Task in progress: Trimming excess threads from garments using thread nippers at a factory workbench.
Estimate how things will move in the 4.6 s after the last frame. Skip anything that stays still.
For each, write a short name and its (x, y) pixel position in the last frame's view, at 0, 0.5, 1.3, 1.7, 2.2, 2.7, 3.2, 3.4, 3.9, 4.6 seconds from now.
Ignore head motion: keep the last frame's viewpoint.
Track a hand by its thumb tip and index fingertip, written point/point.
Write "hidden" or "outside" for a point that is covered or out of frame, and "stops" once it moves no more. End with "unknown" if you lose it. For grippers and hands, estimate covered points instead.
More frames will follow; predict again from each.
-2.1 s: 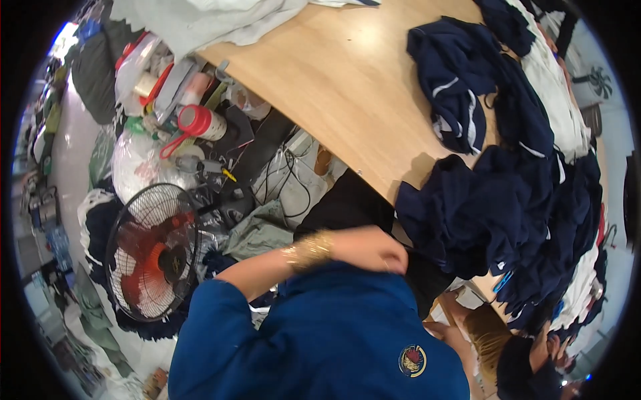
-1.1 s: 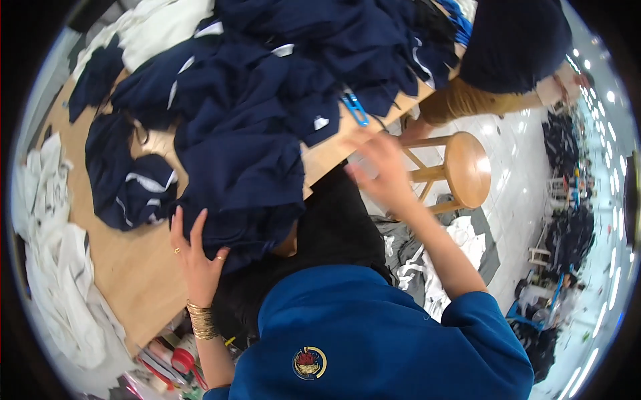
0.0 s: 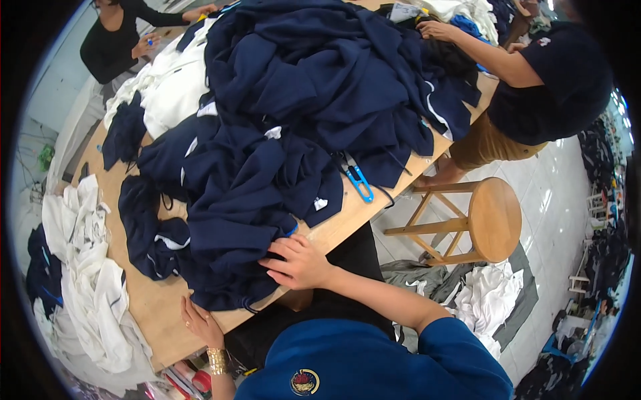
right hand: (271, 273)/(262, 262) (285, 265)/(278, 255) (288, 254)/(276, 244) (286, 257)/(274, 247) (286, 259)/(275, 250) stops

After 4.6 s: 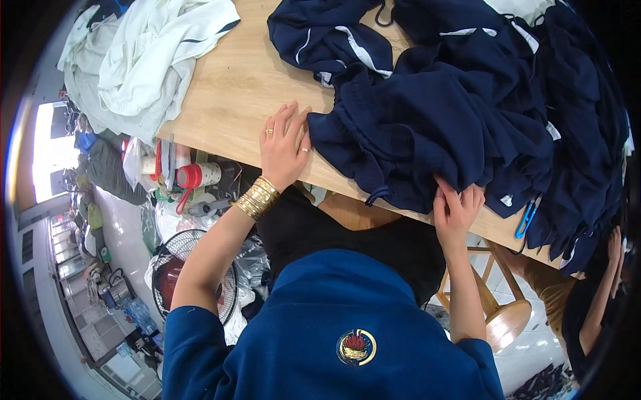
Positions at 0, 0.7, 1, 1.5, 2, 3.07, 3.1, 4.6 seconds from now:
right hand: (440, 191)/(439, 179) (440, 193)/(439, 180) (440, 192)/(438, 180) (440, 193)/(439, 181) (440, 194)/(439, 181) (441, 194)/(439, 181) (441, 194)/(439, 181) (337, 207)/(336, 194)

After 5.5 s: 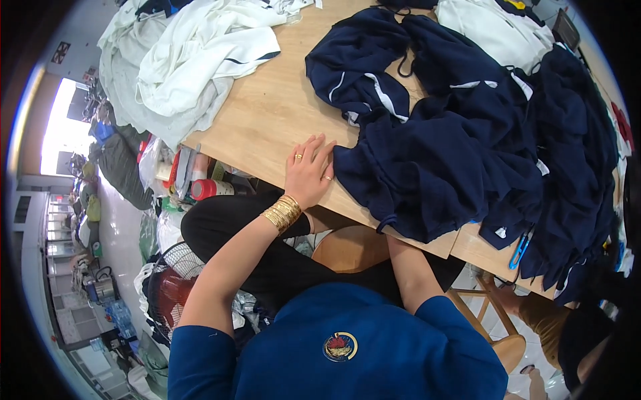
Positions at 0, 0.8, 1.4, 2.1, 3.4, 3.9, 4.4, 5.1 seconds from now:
navy track pants: (429, 170) (429, 170) (429, 170) (429, 170) (445, 180) (455, 190) (457, 206) (462, 214)
small white scrap: hidden hidden (407, 256) (459, 273) hidden hidden hidden hidden
left hand: (330, 166)/(334, 142) (337, 160)/(341, 138) (390, 256)/(402, 219) (463, 280)/(452, 294) (403, 177)/(401, 170) (402, 185)/(404, 183) (416, 222)/(426, 203) (404, 209)/(413, 192)

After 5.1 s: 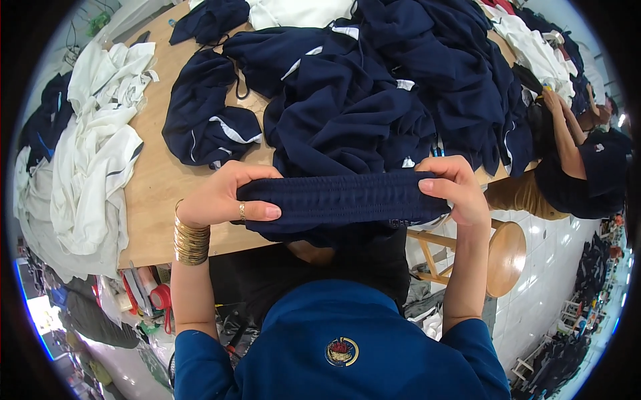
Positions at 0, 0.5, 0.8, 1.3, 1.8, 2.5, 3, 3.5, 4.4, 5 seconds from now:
navy track pants: (343, 180) (341, 181) (339, 173) (328, 179) (327, 183) (331, 183) (321, 168) (324, 174) (319, 176) (338, 161)
white fabric strip: hidden hidden (389, 219) (382, 242) (382, 245) (384, 243) (400, 211) (369, 216) (395, 182) hidden
left hand: (279, 215)/(283, 195) (283, 214)/(292, 193) (353, 199)/(346, 167) (263, 159)/(262, 160) (265, 169)/(255, 171) (270, 173)/(265, 174) (262, 127)/(252, 124) (315, 163)/(305, 152) (296, 201)/(297, 192) (342, 189)/(335, 155)
right hand: (420, 187)/(415, 186) (426, 187)/(419, 186) (352, 184)/(353, 174) (393, 206)/(395, 195) (403, 215)/(402, 199) (409, 216)/(408, 197) (385, 162)/(400, 158) (351, 182)/(359, 174) (379, 156)/(375, 139) (364, 193)/(374, 176)

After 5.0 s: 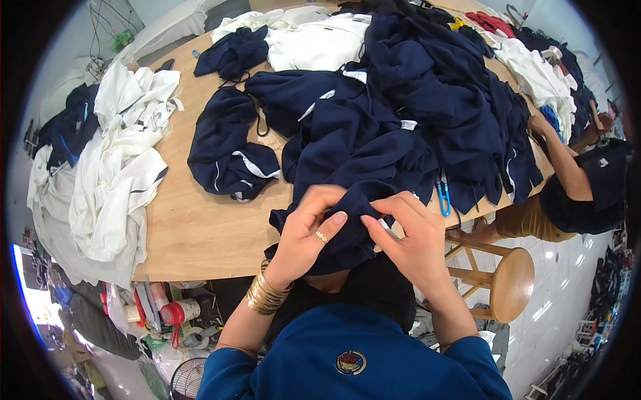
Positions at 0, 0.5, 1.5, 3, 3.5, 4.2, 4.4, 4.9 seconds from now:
navy track pants: (346, 195) (333, 189) (337, 187) (368, 185) (339, 185) stops
white fabric strip: hidden hidden (357, 204) (371, 174) (369, 180) (367, 209) (373, 185) (359, 201)
left hand: (349, 219)/(343, 189) (384, 231)/(382, 208) (353, 206)/(326, 154) (378, 183)/(372, 189) (372, 185)/(368, 187) (365, 203)/(367, 199) (370, 182)/(371, 180) (351, 203)/(346, 205)
right hand: (368, 222)/(376, 208) (376, 216)/(374, 208) (345, 215)/(342, 202) (377, 218)/(376, 210) (367, 202)/(367, 209) (372, 211)/(372, 222) (372, 194)/(370, 204) (366, 192)/(361, 206)

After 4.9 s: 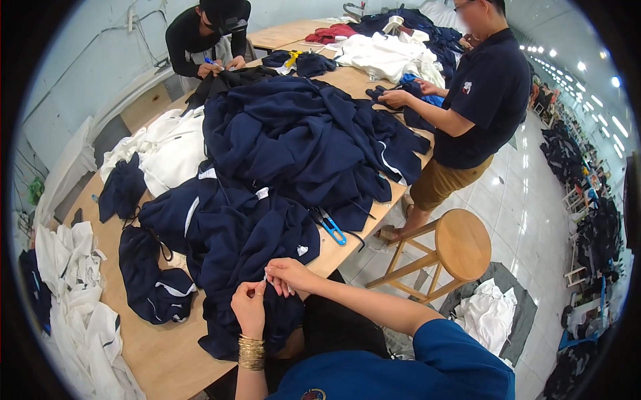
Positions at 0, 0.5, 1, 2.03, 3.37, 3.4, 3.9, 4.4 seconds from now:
white fabric strip: (266, 277) (267, 280) (246, 271) (257, 271) (280, 268) (280, 266) (255, 278) (255, 285)
right hand: (267, 267)/(272, 279) (262, 273)/(267, 287) (259, 278)/(255, 278) (272, 279)/(272, 274) (307, 232)/(307, 242) (310, 230)/(309, 238) (256, 294)/(261, 298) (266, 283)/(257, 279)

